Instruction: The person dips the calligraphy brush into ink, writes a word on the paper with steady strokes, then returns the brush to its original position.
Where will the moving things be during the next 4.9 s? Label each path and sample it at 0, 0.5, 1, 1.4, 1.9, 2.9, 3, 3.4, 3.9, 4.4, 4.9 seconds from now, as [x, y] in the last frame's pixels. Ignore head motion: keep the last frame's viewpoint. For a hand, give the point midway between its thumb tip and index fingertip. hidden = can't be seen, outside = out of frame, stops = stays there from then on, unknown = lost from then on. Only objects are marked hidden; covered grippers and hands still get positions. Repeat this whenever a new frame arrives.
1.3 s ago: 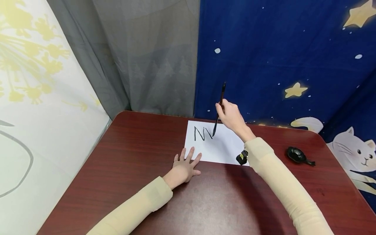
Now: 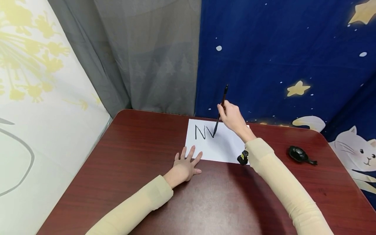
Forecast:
dark calligraphy brush: [222, 110] [222, 110] [223, 109] [223, 108] [224, 108] [225, 107] [225, 107] [226, 105] stops
right hand: [216, 107] [216, 106] [217, 106] [218, 106] [218, 106] [219, 106] stops

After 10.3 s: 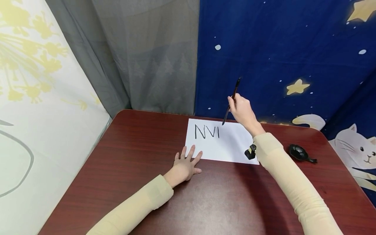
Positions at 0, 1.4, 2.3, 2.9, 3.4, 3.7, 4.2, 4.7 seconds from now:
dark calligraphy brush: [232, 101] [230, 106] [230, 107] [230, 107] [229, 108] stops

